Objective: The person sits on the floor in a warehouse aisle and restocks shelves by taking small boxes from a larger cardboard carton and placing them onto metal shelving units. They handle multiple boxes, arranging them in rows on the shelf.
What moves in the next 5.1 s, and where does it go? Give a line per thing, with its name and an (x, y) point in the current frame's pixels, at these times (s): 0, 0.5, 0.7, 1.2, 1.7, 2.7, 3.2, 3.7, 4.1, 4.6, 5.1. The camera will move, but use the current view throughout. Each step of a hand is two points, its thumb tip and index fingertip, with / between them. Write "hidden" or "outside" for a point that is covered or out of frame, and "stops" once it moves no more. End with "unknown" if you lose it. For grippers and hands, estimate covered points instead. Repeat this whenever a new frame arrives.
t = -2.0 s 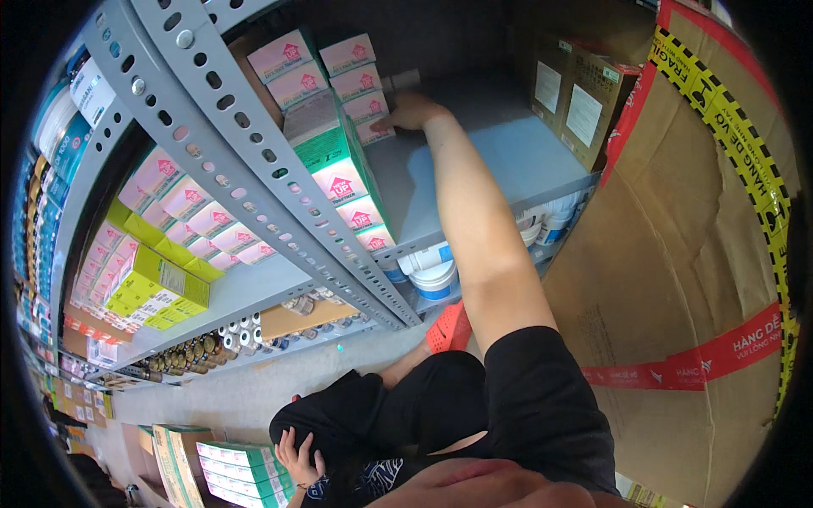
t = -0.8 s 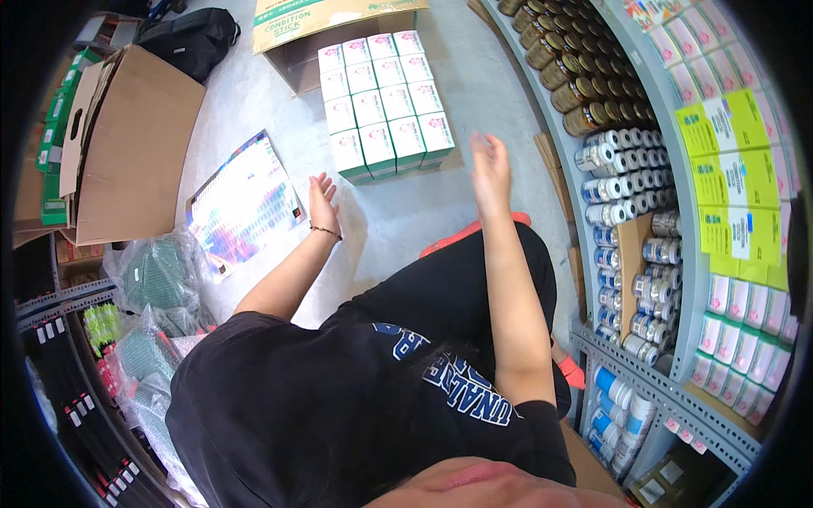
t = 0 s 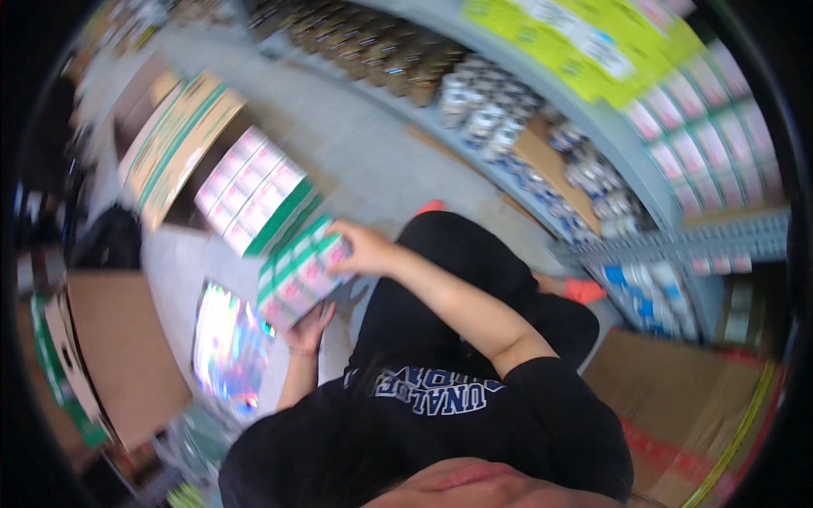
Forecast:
row of four green and pink boxes: (302, 273) (517, 298) (665, 333) (732, 295) (732, 241) (733, 238) hidden hidden hidden hidden hidden
green and pink box: (269, 203) (269, 203) (269, 203) (269, 203) (269, 203) (269, 203) (269, 203) (269, 203) (300, 217) (291, 212) (279, 203)
green and pink box: (287, 182) (287, 182) (287, 182) (287, 182) (287, 182) (287, 182) (287, 182) (287, 182) (315, 198) (306, 189) (292, 177)
left hand: (266, 314)/(293, 286) (380, 333)/(447, 270) (643, 368)/(651, 311) (771, 293)/(743, 291) (726, 328)/(702, 278) (525, 240)/(542, 206) (270, 235)/(224, 230) (310, 193)/(283, 151) (319, 214)/(316, 170) (308, 210)/(310, 161) (296, 211)/(284, 185)
right hand: (331, 273)/(326, 238) (512, 368)/(575, 345) (602, 377)/(647, 372) (690, 300)/(696, 292) (707, 255)/(716, 245) (742, 200)/(764, 200) (754, 255)/(771, 258) (649, 272)/(668, 261) (596, 281)/(617, 265) (516, 270)/(522, 252) (311, 192)/(284, 169)

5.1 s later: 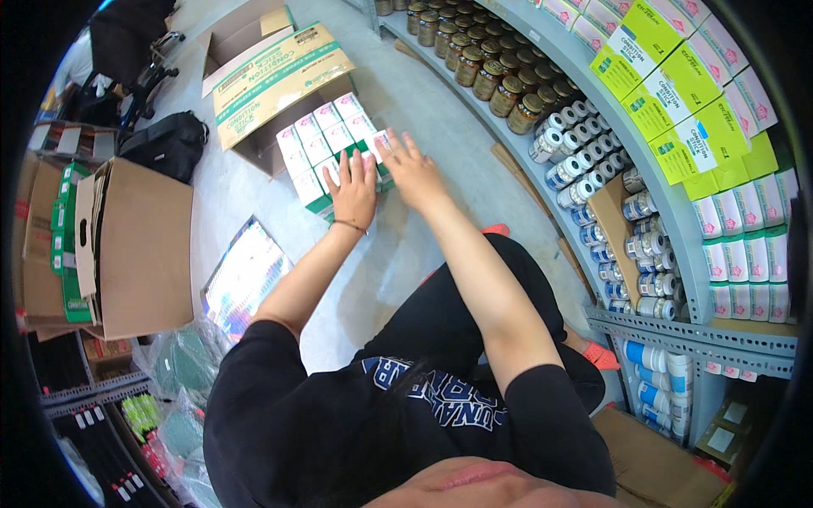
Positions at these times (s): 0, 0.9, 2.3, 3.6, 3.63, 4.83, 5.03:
green and pink box: (361, 171) (387, 257) (574, 310) hidden hidden hidden hidden
green and pink box: (382, 152) (363, 154) hidden hidden hidden hidden hidden
left hand: (371, 185)/(370, 157) (375, 278)/(347, 247) (487, 270)/(486, 220) (645, 498)/(726, 416) (643, 483)/(719, 412) (463, 303)/(472, 273) (472, 299)/(481, 271)
right hand: (394, 173)/(376, 142) (358, 171)/(345, 145) unknown

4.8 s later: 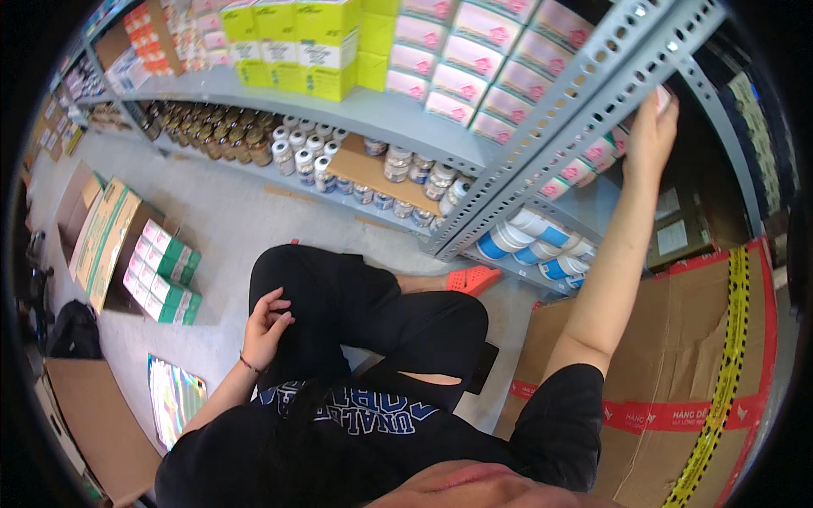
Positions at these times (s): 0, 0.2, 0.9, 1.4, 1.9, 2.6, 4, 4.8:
green and pink box: (165, 311) (165, 311) (165, 311) (176, 313) (184, 308) (567, 343) (645, 90) (633, 86)
green and pink box: (177, 297) (177, 297) (177, 297) (186, 297) (199, 297) (611, 297) (664, 112) (661, 106)
left hand: (287, 317)/(282, 291) (289, 310)/(284, 284) (182, 296)/(157, 278) (194, 313)/(178, 292) (192, 317)/(181, 284) (462, 356)/(510, 352) (626, 125)/(620, 108) (553, 235)/(578, 230)
right hand: (649, 86)/(657, 90) (664, 130)/(658, 116) (654, 124)/(671, 118) (426, 244)/(442, 216) (218, 308)/(180, 274) (600, 321)/(636, 310) (660, 101)/(674, 98) (621, 154)/(656, 151)

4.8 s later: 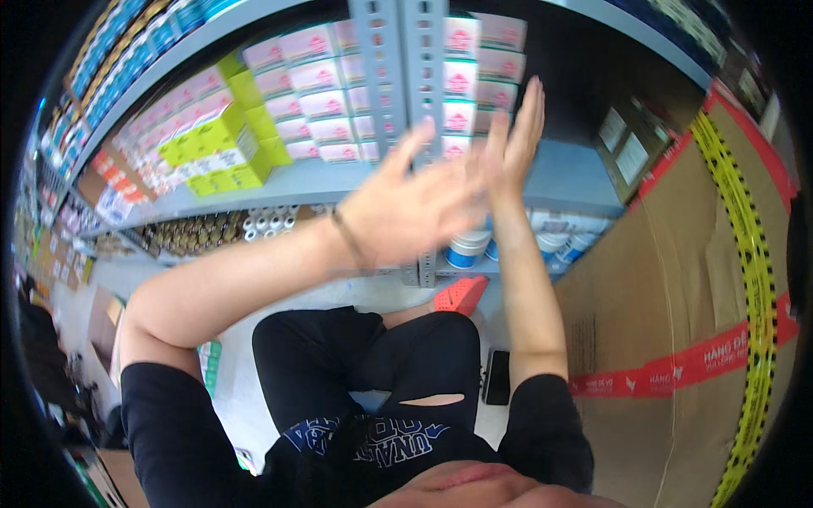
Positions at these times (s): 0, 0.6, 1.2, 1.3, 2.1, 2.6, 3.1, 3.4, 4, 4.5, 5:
green and pink box: (177, 391) (177, 391) (177, 391) (177, 391) (181, 392) (188, 408) (145, 312) (177, 172) (279, 154) (306, 137) (335, 121)
green and pink box: (175, 376) (175, 376) (175, 376) (175, 376) (189, 379) (202, 399) (160, 330) (217, 200) (354, 136) (362, 128) (356, 129)
left hand: (444, 220)/(469, 202) (224, 375)/(200, 374) (198, 363)/(172, 372) (202, 368)/(178, 377) (196, 371)/(179, 379) (203, 398)/(189, 400) (198, 343)/(172, 320) (249, 190)/(215, 151) (296, 124)/(254, 95) (327, 159)/(299, 128) (368, 162)/(307, 123)
right hand: (491, 104)/(530, 77) (506, 123)/(516, 102) (424, 290)/(436, 265) (427, 286)/(439, 263) (408, 295)/(419, 272) (403, 297)/(410, 276) (236, 352)/(209, 298) (252, 220)/(234, 147) (344, 135)/(353, 86) (380, 145)/(334, 99) (368, 162)/(335, 133)

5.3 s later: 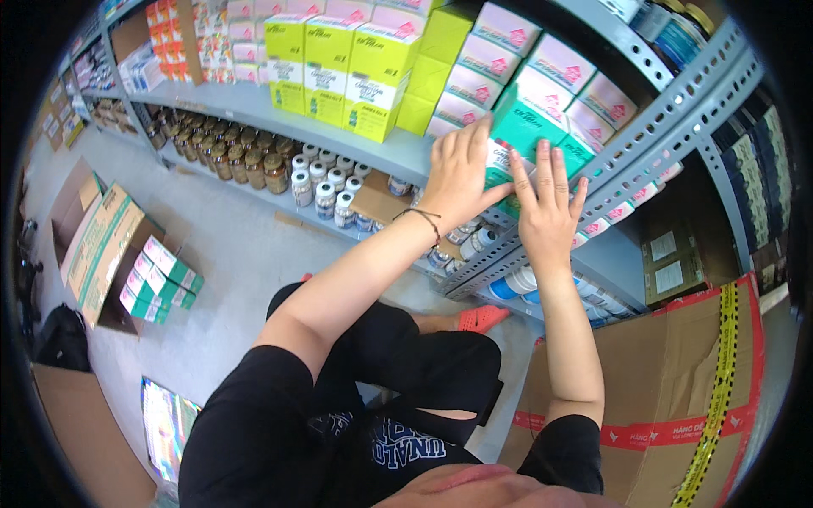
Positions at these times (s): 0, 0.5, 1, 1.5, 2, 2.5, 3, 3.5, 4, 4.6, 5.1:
green and pink box: (523, 133) (509, 144) stops
green and pink box: (574, 146) (549, 174) stops
green and pink box: (169, 290) (169, 290) (165, 287) (162, 284) (164, 297) (452, 65) (481, 75) (477, 129) stops
green and pink box: (179, 273) (179, 273) (175, 270) (172, 268) (193, 297) (438, 145) (440, 121) (426, 136) (495, 149) (561, 85) (573, 97)
left hand: (510, 184)/(485, 115) (322, 238)/(281, 202) (190, 262)/(154, 270) (187, 254)/(155, 279) (197, 299)/(164, 299) (419, 165)/(423, 62) (444, 126)/(433, 95) (421, 164)/(393, 112) (449, 195)/(431, 107) (515, 88)/(497, 48) (413, 177)/(386, 114)
right hand: (525, 188)/(515, 153) (462, 295)/(448, 278) (422, 314)/(419, 307) (417, 317)/(419, 311) (410, 317)/(410, 311) (392, 211)/(428, 195) (408, 177)/(447, 157) (400, 199)/(459, 187) (460, 213)/(558, 190) (566, 131)/(589, 77) (549, 174)/(587, 138)

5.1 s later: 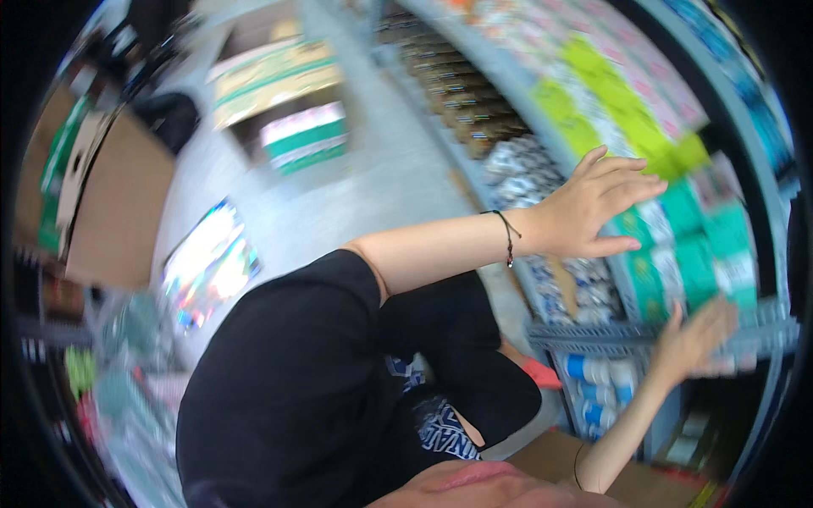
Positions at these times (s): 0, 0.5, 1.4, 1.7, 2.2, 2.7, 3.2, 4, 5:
pair of green and pink boxes: (286, 144) (291, 140) (298, 183) (539, 393) (560, 467) (559, 438) (522, 397) (618, 416) (490, 344)
left hand: (618, 233)/(636, 177) (303, 142)/(289, 109) (275, 183)/(301, 142) (458, 336)/(546, 324) (554, 462)/(600, 470) (558, 449)/(612, 452) (468, 376)/(530, 361) (583, 404)/(631, 343) (468, 343)/(494, 302)
right hand: (681, 298)/(720, 291) (500, 348)/(518, 328) (467, 344)/(487, 326) (490, 412)/(540, 322) (508, 468)/(560, 402) (533, 432)/(557, 382) (701, 373)/(705, 373) (578, 450)/(633, 421) (503, 373)/(531, 340)

